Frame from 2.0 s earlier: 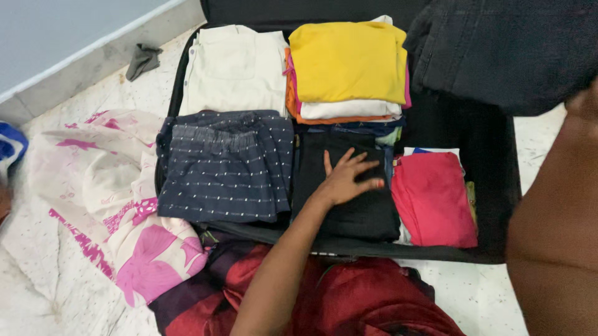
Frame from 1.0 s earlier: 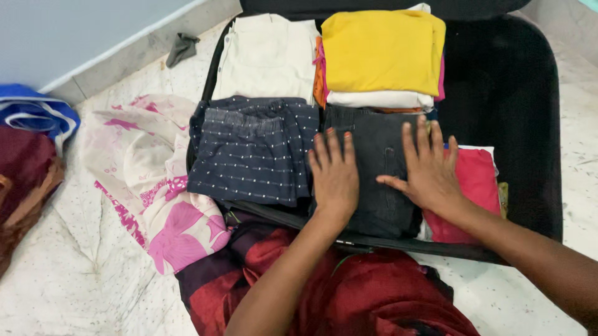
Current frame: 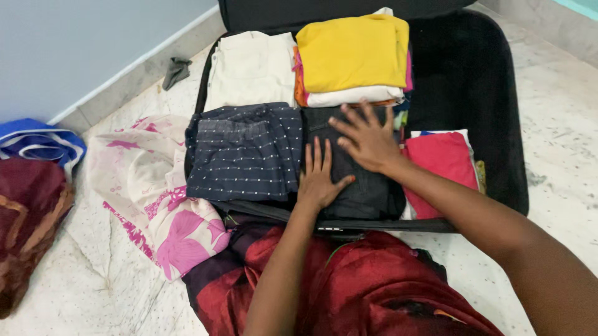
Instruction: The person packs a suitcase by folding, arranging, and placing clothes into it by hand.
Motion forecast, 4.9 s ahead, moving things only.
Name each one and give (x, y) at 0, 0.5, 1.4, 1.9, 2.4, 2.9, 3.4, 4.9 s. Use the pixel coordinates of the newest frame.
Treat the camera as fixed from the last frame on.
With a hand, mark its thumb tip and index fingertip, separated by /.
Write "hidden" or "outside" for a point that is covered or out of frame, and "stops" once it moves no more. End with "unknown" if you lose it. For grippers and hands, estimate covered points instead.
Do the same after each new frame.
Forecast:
bright pink folded garment: (441, 174) (441, 174) (423, 162) (475, 62) (426, 89) (428, 58) stops
light gray folded garment: (398, 202) (398, 202) (398, 202) (398, 202) (398, 202) (419, 155) (406, 133) (421, 75)
left hand: (352, 174)/(322, 135) (353, 180)/(326, 144) (410, 147)/(407, 132) (384, 121)/(385, 110) (389, 122)/(391, 113) (394, 126)/(395, 115) (393, 125)/(393, 113) (404, 142)/(405, 125)
right hand: (340, 146)/(332, 126) (398, 107)/(394, 101) (438, 144)/(418, 116) (505, 36)/(500, 21) (403, 114)/(410, 95) (418, 120)/(422, 114) (431, 166)/(407, 143) (414, 110)/(407, 91)

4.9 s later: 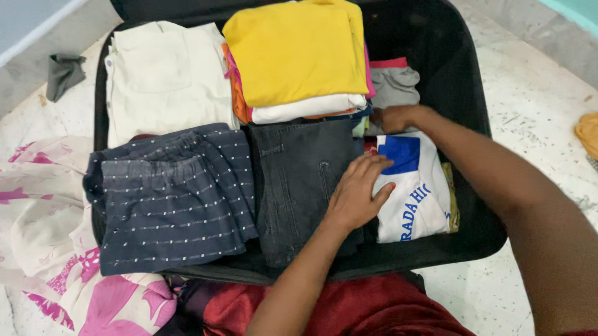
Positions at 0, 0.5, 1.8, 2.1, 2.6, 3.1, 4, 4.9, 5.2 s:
light gray folded garment: (394, 91) (396, 86) (392, 136) (392, 136) hidden hidden hidden hidden hidden
white and blue lettered shirt: (413, 187) (413, 187) (444, 151) (462, 61) (407, 100) (410, 95) (399, 96) (424, 110) (424, 110)
green garment with red floral print: (450, 196) (450, 196) (450, 196) (450, 196) (450, 196) (450, 196) (450, 196) (414, 211) (410, 222)
left hand: (390, 184)/(388, 160) (371, 173)/(366, 146) (368, 172)/(367, 150) (367, 175)/(367, 152) (366, 175)/(366, 154) (368, 177)/(367, 155) (368, 175)/(364, 155) (367, 173)/(365, 151) (358, 171)/(362, 156)
right hand: (381, 117)/(371, 95) (375, 98)/(373, 70) (456, 141)/(446, 125) (500, 26)/(487, 15) (398, 116)/(391, 111) (398, 88)/(418, 67) (400, 109)/(403, 107) (401, 190)/(394, 157) (422, 188)/(417, 173)

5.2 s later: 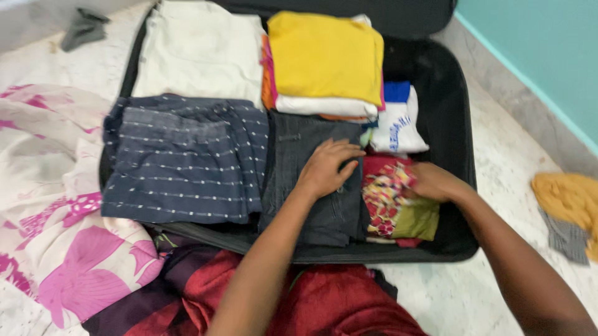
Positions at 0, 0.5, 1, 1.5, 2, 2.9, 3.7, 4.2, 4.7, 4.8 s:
green garment with red floral print: (400, 201) (314, 190) (312, 188) (323, 199) (359, 184) (358, 179) (411, 112) (420, 101) (416, 107) (410, 110)
left hand: (355, 164)/(360, 152) (268, 155)/(299, 158) (253, 150)/(292, 156) (257, 148)/(302, 163) (274, 170)/(283, 143) (315, 177)/(302, 150) (330, 184)/(330, 167) (331, 170)/(332, 150) (351, 157)/(354, 141) (349, 153)/(353, 140)
right hand: (405, 195)/(402, 182) (381, 237)/(347, 223) (344, 206)/(333, 196) (350, 181)/(354, 191) (382, 190)/(358, 163) (382, 180)/(365, 136) (427, 114)/(433, 82) (390, 104)/(401, 84) (381, 121)/(391, 92) (381, 116)/(384, 100)

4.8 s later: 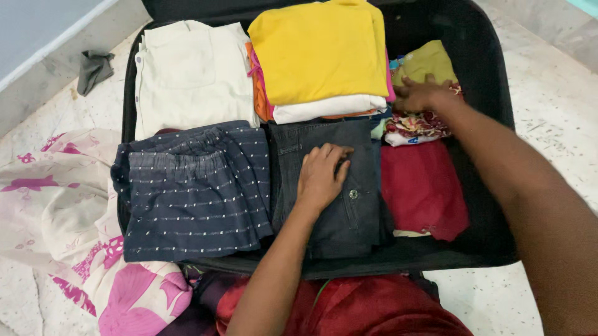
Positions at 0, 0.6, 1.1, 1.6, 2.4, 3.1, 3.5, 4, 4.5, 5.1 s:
green garment with red floral print: (423, 91) (414, 85) (425, 125) stops
dark red folded shorts: (422, 189) (422, 189) (425, 177) (423, 180) (422, 187) (463, 191) (506, 95) (429, 76) (431, 108) (431, 108)
beige folded garment: (410, 233) (410, 233) (410, 233) (410, 233) (410, 233) (410, 233) (410, 233) (410, 233) (410, 233) (420, 189)
left hand: (349, 164)/(351, 150) (343, 162)/(343, 145) (346, 163)/(348, 145) (345, 164)/(347, 144) (346, 168)/(349, 148) (437, 252)/(393, 160) (486, 145)/(425, 84) (355, 160)/(352, 143) (379, 172)/(375, 136) (378, 178)/(374, 146)
right hand: (390, 103)/(393, 83) (395, 76)/(397, 62) (400, 169)/(380, 137) (424, 175)/(394, 155) (409, 168)/(384, 167) (500, 155)/(483, 153) (540, 26)/(547, 8) (398, 92)/(407, 50) (390, 99)/(393, 83) (412, 166)/(427, 145)

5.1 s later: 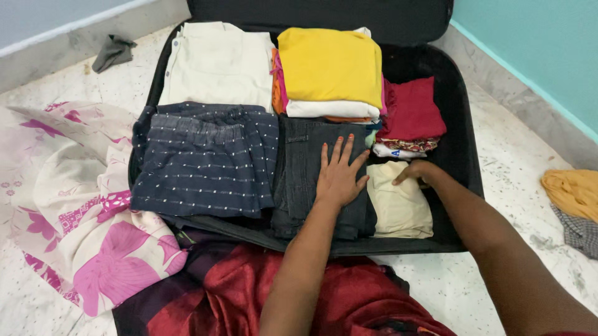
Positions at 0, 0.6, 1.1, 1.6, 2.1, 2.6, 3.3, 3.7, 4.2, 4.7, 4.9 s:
dark gray folded jeans: (322, 179) (322, 179) (322, 179) (322, 179) (322, 179) (322, 179) (323, 179) (343, 168) (391, 187) (407, 189) (405, 187)
beige folded garment: (399, 200) (428, 183) (438, 66) (418, 108) (412, 94) (416, 106) stops
left hand: (368, 178)/(368, 151) (362, 184)/(362, 158) (360, 184)/(361, 158) (361, 182)/(361, 156) (361, 179)/(363, 149) (361, 175)/(358, 142) (299, 151)/(279, 132) (276, 142)/(275, 136) (290, 143)/(282, 136) (314, 174)/(297, 142) (313, 173)/(296, 141)
right hand: (392, 185)/(405, 171) (427, 164)/(414, 152) (415, 78)/(404, 61) (394, 108)/(389, 95) (384, 85)/(399, 78) (376, 108)/(382, 86) (339, 182)/(353, 163) (364, 178)/(377, 128) (405, 196)/(414, 170) (416, 198)/(439, 173) (413, 202)/(441, 164)

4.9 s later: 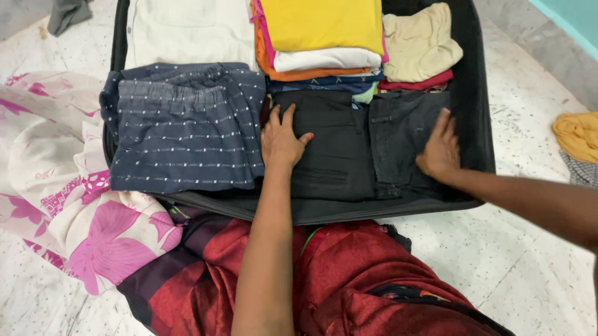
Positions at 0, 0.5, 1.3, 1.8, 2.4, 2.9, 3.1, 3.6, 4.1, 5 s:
dark gray folded jeans: (411, 142) (407, 157) (407, 157) (407, 157) (407, 157) (407, 157) (407, 157) hidden hidden hidden
black folded trousers: (325, 146) (325, 146) (325, 146) (325, 146) (332, 156) (349, 157) (340, 149) (404, 158) (402, 153) (396, 150)
left hand: (311, 137)/(290, 103) (312, 141)/(291, 107) (311, 139)/(290, 105) (310, 142)/(287, 108) (316, 147)/(285, 121) (318, 169)/(320, 143) (309, 160)/(306, 142) (382, 174)/(343, 130) (369, 182)/(368, 164) (378, 165)/(380, 162)
right hand: (419, 158)/(450, 114) (378, 147)/(388, 118) (384, 199)/(372, 168) (377, 150)/(382, 126) (347, 162)/(354, 141) (355, 162)/(380, 110) (353, 164)/(351, 129) (420, 165)/(429, 105) (415, 198)/(381, 165) (401, 207)/(370, 165)

